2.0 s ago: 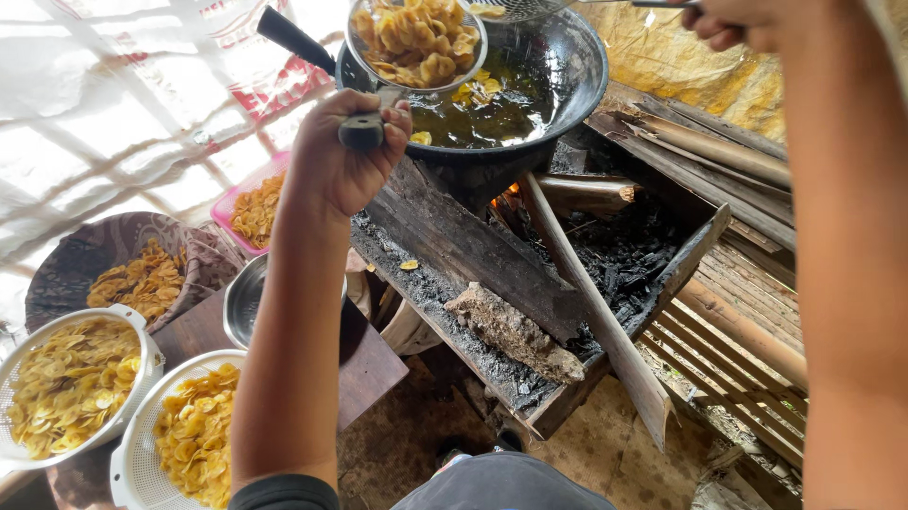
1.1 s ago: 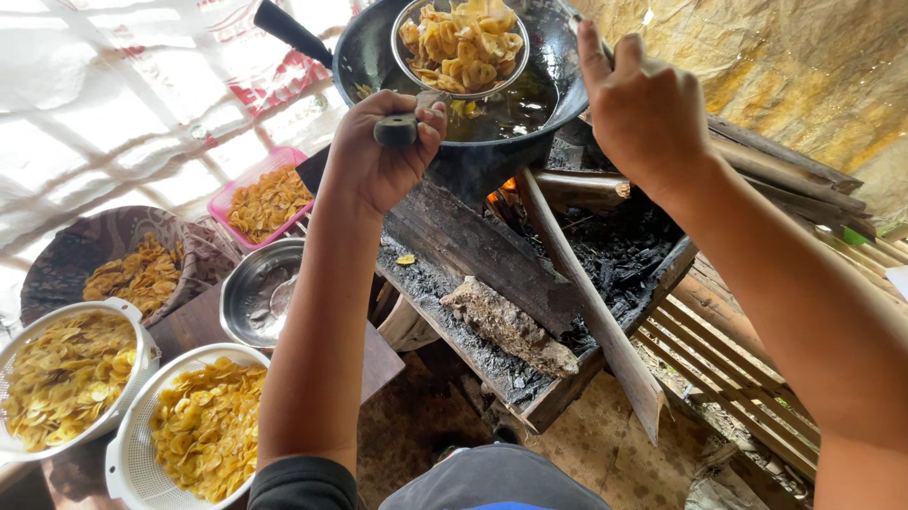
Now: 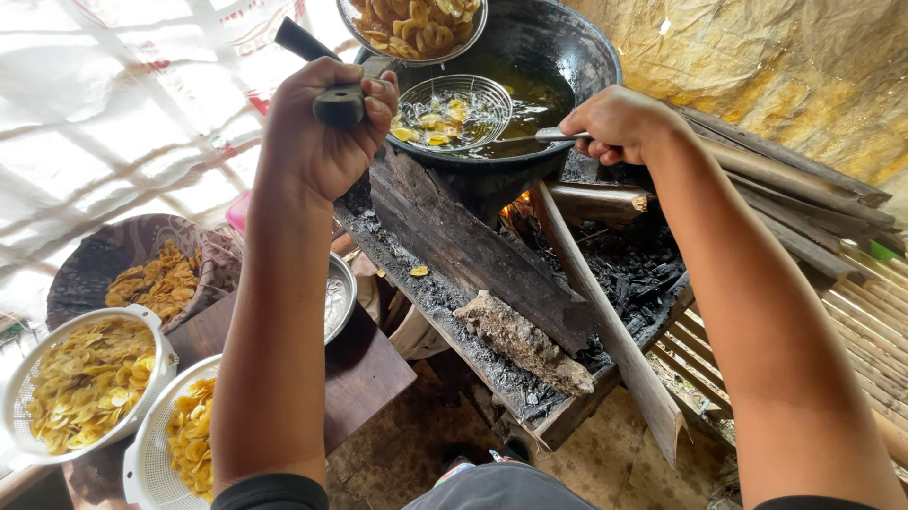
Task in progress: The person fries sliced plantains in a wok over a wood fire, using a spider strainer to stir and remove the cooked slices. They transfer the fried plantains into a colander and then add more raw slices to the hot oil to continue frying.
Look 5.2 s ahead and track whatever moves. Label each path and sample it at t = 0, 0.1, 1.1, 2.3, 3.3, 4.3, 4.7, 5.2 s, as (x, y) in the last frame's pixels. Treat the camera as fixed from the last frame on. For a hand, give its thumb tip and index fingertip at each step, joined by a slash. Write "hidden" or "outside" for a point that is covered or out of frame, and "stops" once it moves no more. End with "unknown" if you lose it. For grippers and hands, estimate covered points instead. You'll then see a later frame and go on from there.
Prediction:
mesh strainer with dark handle: (413, 23) (410, 25) (425, 64) (406, 30) (393, 16) (391, 27) (405, 45) (449, 60)
wire spider skimmer: (454, 112) (450, 108) (510, 16) (529, 37) (491, 75) (532, 47) (508, 11) (556, 10)
batch of golden-brown fried plantain slices: (414, 23) (411, 25) (425, 61) (406, 28) (394, 16) (393, 25) (405, 42) (451, 56)
left hand: (352, 68)/(381, 72) (349, 69)/(379, 73) (373, 122)/(398, 126) (342, 87)/(372, 91) (329, 68)/(360, 72) (327, 69)/(357, 77) (345, 106)/(370, 112) (387, 128)/(413, 132)
right hand: (567, 126)/(568, 141) (566, 124)/(563, 136) (670, 22)/(672, 19) (611, 94)/(613, 76) (589, 118)/(586, 124) (684, 80)/(677, 92) (668, 3)/(680, 30) (586, 55)/(575, 13)

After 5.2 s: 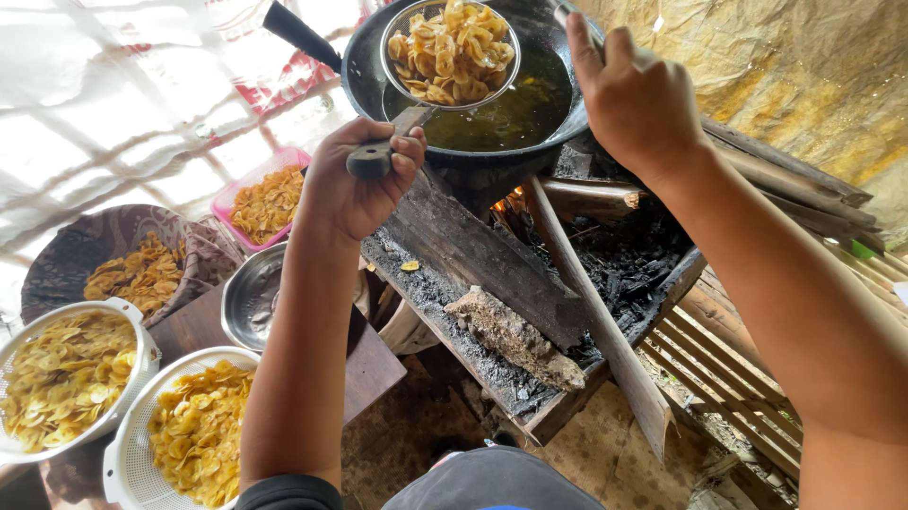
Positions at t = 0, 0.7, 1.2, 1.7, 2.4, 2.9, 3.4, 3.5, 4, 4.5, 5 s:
mesh strainer with dark handle: (448, 57) (397, 27) (366, 30) (374, 25) (362, 32) (389, 46) (443, 64) (447, 65) (453, 65) (448, 60) (440, 57)
wire spider skimmer: (558, 7) (512, 41) (433, 83) (470, 55) (437, 77) (518, 12) (592, 11) (582, 23) (488, 12) (618, 54) (572, 10)
batch of golden-brown fried plantain slices: (450, 52) (399, 27) (365, 29) (374, 25) (363, 30) (389, 43) (444, 61) (448, 62) (453, 65) (448, 60) (440, 56)
left hand: (384, 125)/(410, 130) (326, 88)/(356, 93) (296, 86)/(330, 94) (299, 81)/(335, 85) (291, 84)/(321, 91) (327, 112)/(355, 118) (373, 141)/(403, 146) (378, 143)/(407, 146) (383, 146)/(412, 148) (381, 143)/(409, 145) (371, 146)/(397, 147)
right hand: (587, 53)/(577, 11) (585, 100)/(585, 95) (548, 116)/(543, 122) (537, 98)/(545, 119) (558, 102)/(555, 116) (674, 18)/(682, 37) (610, 65)/(606, 9) (609, 81)/(602, 30) (628, 98)/(613, 50) (634, 112)/(632, 65) (666, 127)/(677, 93)

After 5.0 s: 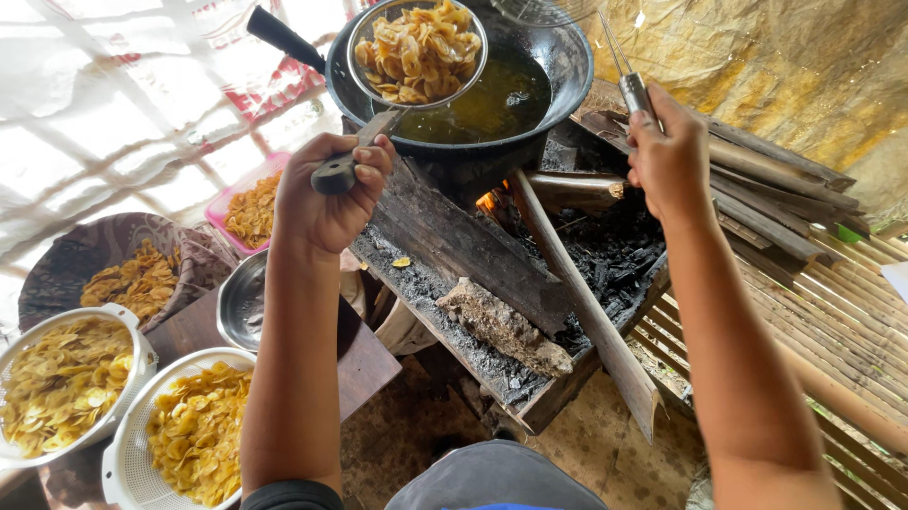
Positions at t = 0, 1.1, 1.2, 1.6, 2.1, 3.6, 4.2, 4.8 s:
mesh strainer with dark handle: (417, 54) (363, 69) (340, 79) (258, 168) (275, 288) (287, 281) stops
wire spider skimmer: (546, 9) (486, 49) (433, 70) (358, 109) (276, 242) (192, 403) (201, 394) (211, 388)
batch of golden-brown fried plantain slices: (417, 52) (363, 68) (340, 76) (256, 167) (274, 289) (284, 281) stops
scoop of pale yellow plantain slices: (199, 425) (199, 425) (199, 425) (199, 425) (199, 425) (199, 425) (121, 442) (119, 430)
left hand: (350, 140)/(377, 141) (285, 204)/(324, 194) (246, 235)/(293, 220) (235, 333)/(264, 321) (334, 362)/(331, 363) (288, 440)/(217, 451) (261, 424)/(203, 450) (213, 432)/(226, 470)
right hand: (640, 121)/(650, 87) (511, 204)/(511, 143) (476, 216)/(465, 160) (407, 268)/(430, 208) (367, 347)/(375, 311) (313, 416)/(281, 395) (308, 414)/(294, 389) (304, 422)/(290, 391)

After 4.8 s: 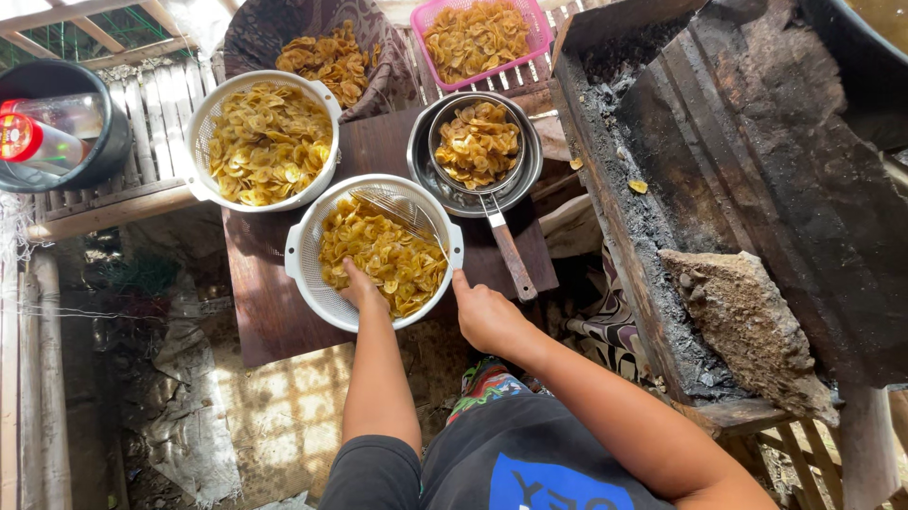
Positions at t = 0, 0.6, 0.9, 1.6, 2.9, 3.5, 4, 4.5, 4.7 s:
wire spider skimmer: (393, 227) (392, 222) (390, 224) (392, 220) (392, 219) (392, 222) (393, 227) (385, 247) (381, 249)
scoop of pale yellow plantain slices: (386, 252) (385, 224) (379, 211) (379, 213) (386, 189) (376, 196) (377, 209) (369, 224) (364, 228)
left hand: (347, 259)/(340, 295) (349, 258)/(364, 274) (351, 252)/(367, 261) (369, 226)/(373, 239) (390, 221)/(364, 214) (399, 229)/(371, 218) (366, 229)/(352, 209) (354, 242)/(341, 236) (356, 241)/(344, 228)
right hand: (470, 306)/(462, 268) (465, 278)/(464, 254) (467, 278)/(465, 268) (468, 272)/(457, 255) (468, 279)/(464, 258) (470, 274)/(461, 260) (487, 285)/(476, 268) (463, 312)/(453, 295) (462, 314)/(453, 292)

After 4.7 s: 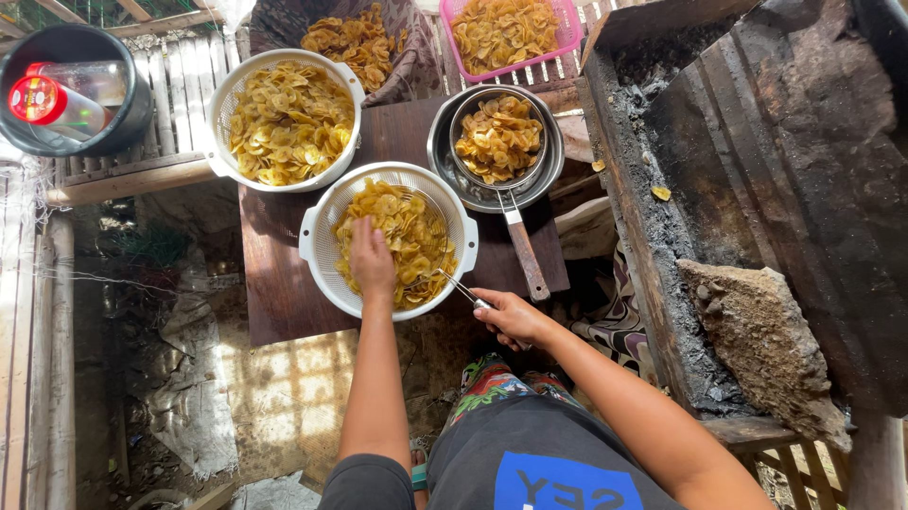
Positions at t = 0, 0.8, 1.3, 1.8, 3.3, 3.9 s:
wire spider skimmer: (400, 241) (399, 231) (405, 230) (404, 233) outside outside
scoop of pale yellow plantain slices: (397, 238) (398, 226) (404, 230) (404, 230) outside outside
left hand: (375, 230)/(364, 216) (381, 242)/(356, 239) (384, 186)/(361, 170) (387, 201)/(381, 182) outside outside
right hand: (477, 313)/(469, 290) (475, 319)/(469, 293) (477, 323)/(468, 296) (483, 320)/(475, 294) outside outside

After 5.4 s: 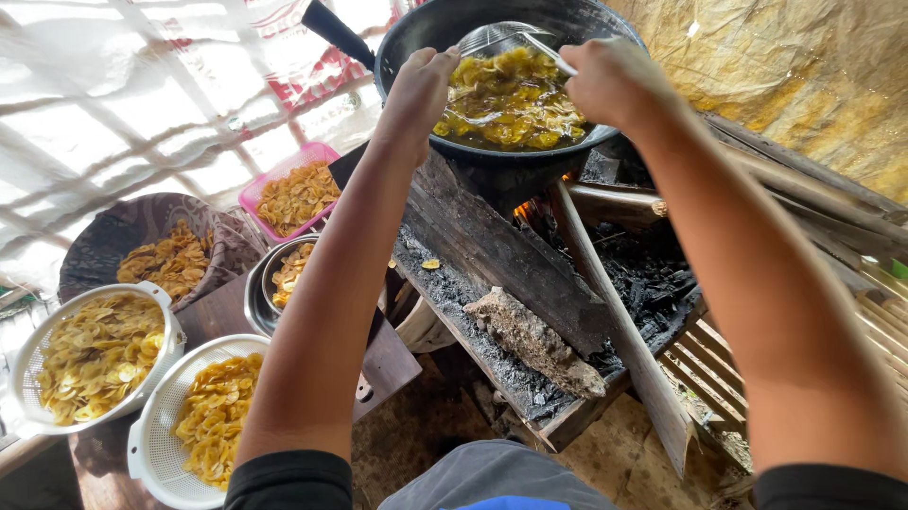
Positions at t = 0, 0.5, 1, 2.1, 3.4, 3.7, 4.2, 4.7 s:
wire spider skimmer: (499, 54) (554, 115) (518, 78) (559, 98) (554, 61) (502, 73) (557, 101) (539, 72)
left hand: (449, 53)/(454, 68) (467, 44)/(466, 46) (454, 59)/(460, 69) (469, 46)/(444, 45) (424, 56)/(429, 57) (403, 38)/(393, 32) (434, 44)/(434, 42) (428, 52)/(421, 50)
right hand: (579, 80)/(566, 64) (692, 122)/(677, 103) (602, 98)/(598, 103) (673, 93)/(650, 81) (601, 65)/(605, 55) (606, 74)/(601, 49) (662, 99)/(642, 82) (620, 64)/(612, 60)

